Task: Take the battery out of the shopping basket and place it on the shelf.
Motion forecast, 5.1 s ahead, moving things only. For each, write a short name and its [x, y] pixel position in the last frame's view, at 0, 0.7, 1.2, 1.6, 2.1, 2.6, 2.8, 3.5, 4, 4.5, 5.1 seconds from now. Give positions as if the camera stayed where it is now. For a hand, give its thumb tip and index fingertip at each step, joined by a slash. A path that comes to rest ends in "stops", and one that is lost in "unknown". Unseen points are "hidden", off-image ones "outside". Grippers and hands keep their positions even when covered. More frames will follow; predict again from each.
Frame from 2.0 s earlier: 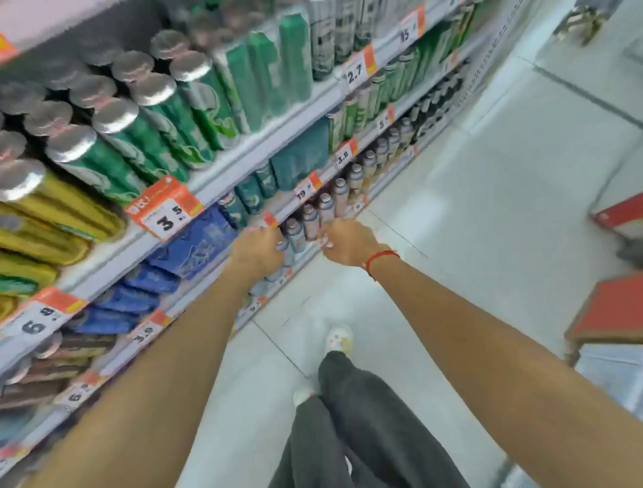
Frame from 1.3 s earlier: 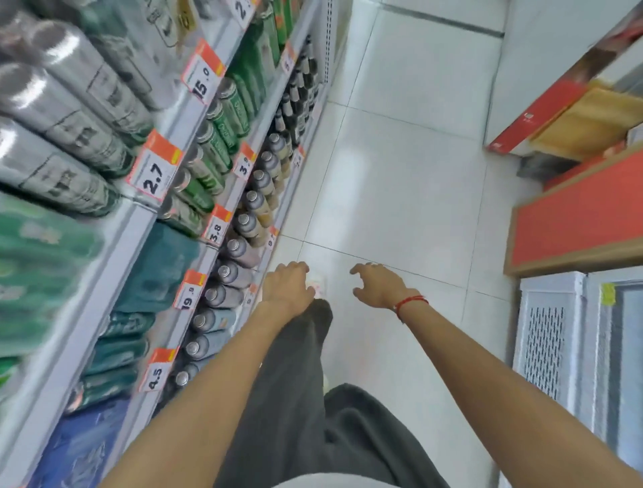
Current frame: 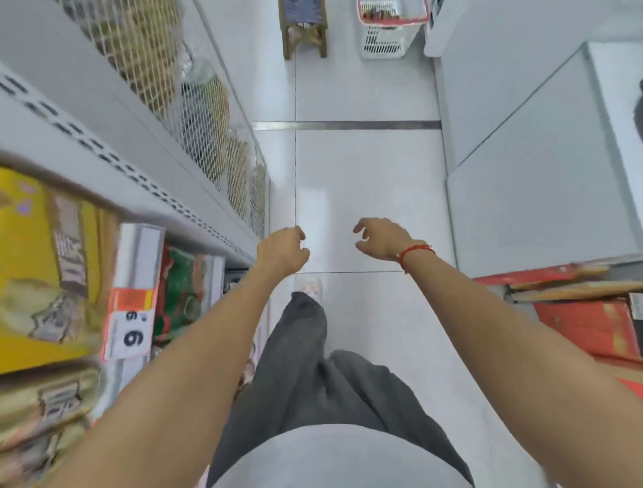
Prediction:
left hand: [303, 246]/[300, 232] [320, 28]/[319, 33] outside outside outside outside outside outside [373, 5]/[383, 7] [371, 25]/[386, 23] [368, 26]/[381, 28]
right hand: [359, 241]/[354, 230] [358, 19]/[354, 20] outside outside outside outside outside [381, 5]/[385, 7] [375, 25]/[386, 33] [372, 27]/[387, 26] [373, 29]/[382, 30]

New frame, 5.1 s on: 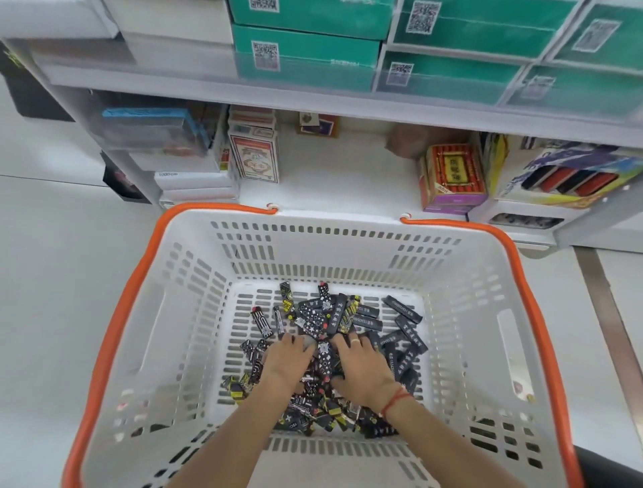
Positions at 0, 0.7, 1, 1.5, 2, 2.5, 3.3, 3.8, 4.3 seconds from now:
bunch of black-and-white patterned lighters: [301, 352] [297, 356] [298, 256] [316, 180] outside hidden hidden hidden hidden
black patterned lighter with red button: hidden [367, 334] [380, 223] [395, 128] outside hidden hidden hidden hidden
left hand: [297, 382]/[303, 338] [304, 333]/[299, 323] [323, 218]/[331, 233] [333, 113]/[343, 147] outside unknown
right hand: [335, 375]/[335, 341] [350, 344]/[346, 329] [377, 194]/[373, 171] [338, 131]/[307, 80] unknown

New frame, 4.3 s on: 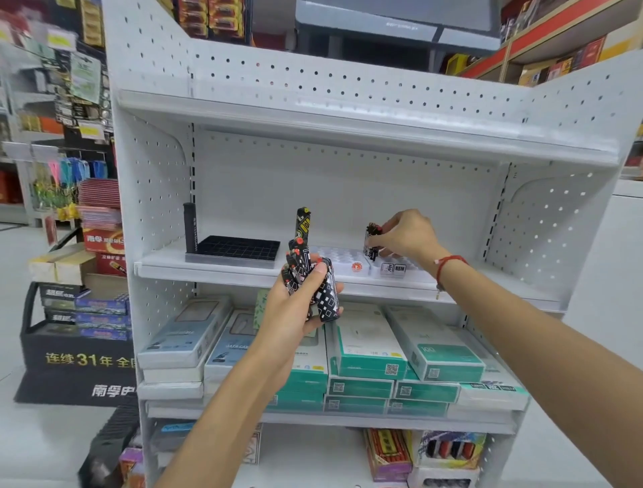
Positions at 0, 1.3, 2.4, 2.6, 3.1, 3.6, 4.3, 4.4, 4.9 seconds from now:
bunch of black-and-white patterned lighters: [311, 281] [338, 302] [323, 276] [329, 281] [335, 277] [311, 274] [303, 273] [304, 273] [316, 273]
black-and-white striped lighter: hidden [417, 271] [383, 241] stops
black dotted lighter with red button: hidden hidden hidden hidden [357, 291] [403, 222] [387, 240] stops
left hand: [324, 263]/[324, 252] [354, 286]/[347, 277] [338, 260]/[334, 246] [345, 266]/[342, 252] [361, 266]/[357, 259] [332, 259]/[344, 268] [326, 258]/[336, 263] [327, 258]/[336, 263] [337, 259]/[350, 265]
right hand: [364, 244]/[378, 240] [408, 255]/[415, 241] [384, 243]/[381, 227] [386, 244]/[384, 216] [345, 307]/[363, 281] [402, 222]/[407, 206] [382, 227]/[397, 222] [380, 228]/[397, 223] [376, 237]/[390, 231]

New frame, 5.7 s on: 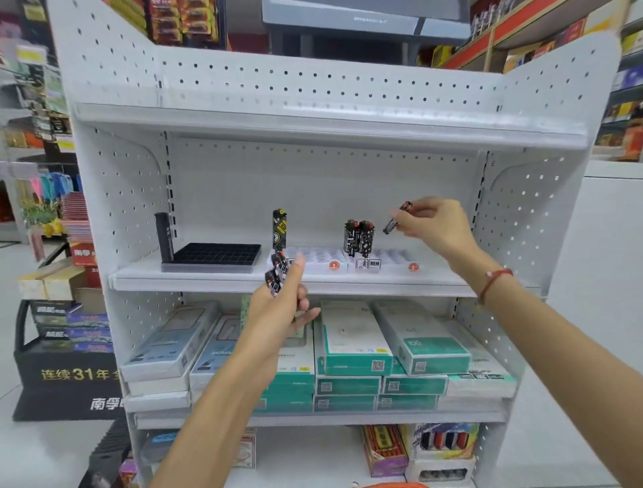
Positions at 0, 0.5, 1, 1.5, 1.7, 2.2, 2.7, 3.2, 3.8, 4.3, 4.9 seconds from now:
bunch of black-and-white patterned lighters: [278, 273] [293, 282] [296, 281] [308, 286] [322, 298] [299, 290] [296, 275] [323, 270] hidden hidden hidden
black patterned lighter with red button: [397, 218] [380, 236] [374, 237] [377, 236] [377, 236] [377, 236] hidden hidden hidden hidden hidden
black patterned lighter with red button: hidden hidden hidden hidden [335, 271] [389, 222] [378, 240] stops
black dotted lighter with red button: hidden hidden hidden hidden hidden hidden hidden hidden [419, 212] [395, 235] [394, 237]
black dotted lighter with red button: hidden hidden hidden hidden hidden hidden hidden hidden [368, 229] [357, 238] [353, 238]
left hand: [304, 255]/[308, 279] [292, 258]/[306, 266] [296, 262]/[311, 268] [314, 264]/[330, 273] [341, 275]/[351, 280] [304, 261]/[313, 277] [290, 260]/[306, 253] [325, 265]/[320, 246] [393, 211]/[385, 196] [366, 228]/[371, 216] [364, 229]/[366, 215]
right hand: [389, 211]/[400, 209] [373, 223]/[386, 220] [374, 234]/[367, 216] [388, 219]/[375, 204] [336, 251]/[323, 261] [392, 207]/[397, 200] [366, 227]/[377, 220] [381, 229]/[382, 211] [409, 217]/[414, 195] [394, 234]/[391, 223] [398, 231]/[388, 226]

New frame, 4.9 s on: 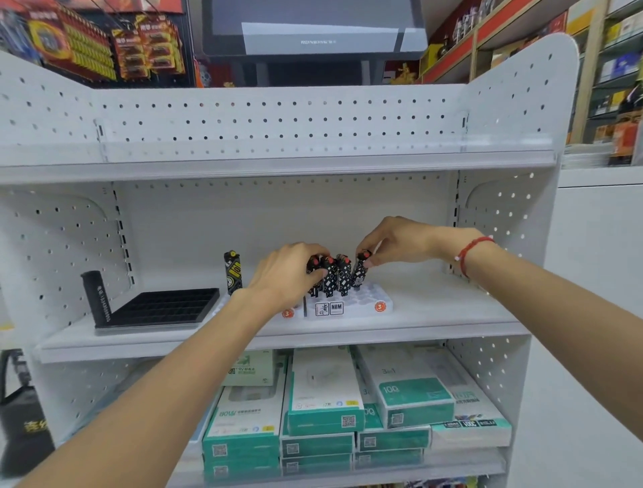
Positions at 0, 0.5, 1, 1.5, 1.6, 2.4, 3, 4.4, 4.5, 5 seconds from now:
left hand: [325, 265]/[328, 248] [312, 263]/[326, 250] [312, 262]/[324, 248] [313, 264]/[324, 245] [307, 268]/[312, 245] outside outside outside outside outside
right hand: [363, 263]/[353, 258] [355, 264]/[344, 260] [345, 268]/[345, 250] [352, 271]/[349, 255] [363, 271]/[351, 246] outside outside outside outside outside

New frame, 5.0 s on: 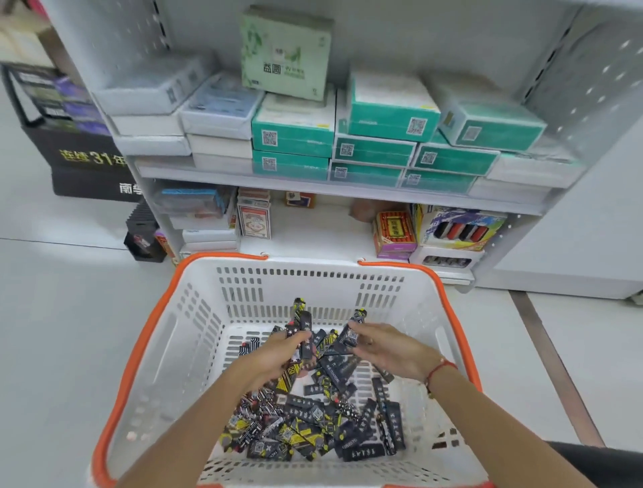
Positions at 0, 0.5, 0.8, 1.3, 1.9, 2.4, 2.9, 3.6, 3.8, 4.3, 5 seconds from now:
bunch of gray and yellow-black lighters: [299, 342] [291, 244] [295, 187] [319, 169] outside outside outside outside outside outside outside
yellow-black patterned lighter: [353, 329] [348, 222] [348, 158] [359, 164] outside outside outside outside outside outside outside
yellow-black striped lighter: [299, 312] [300, 199] [291, 122] [315, 109] outside outside outside outside outside outside outside
left hand: [313, 329]/[302, 339] [314, 228]/[309, 237] [318, 157]/[325, 172] [339, 139]/[343, 141] outside outside outside outside outside outside outside
right hand: [347, 325]/[344, 328] [334, 224]/[327, 216] [329, 155]/[322, 158] [341, 161]/[345, 154] outside outside outside outside outside outside outside

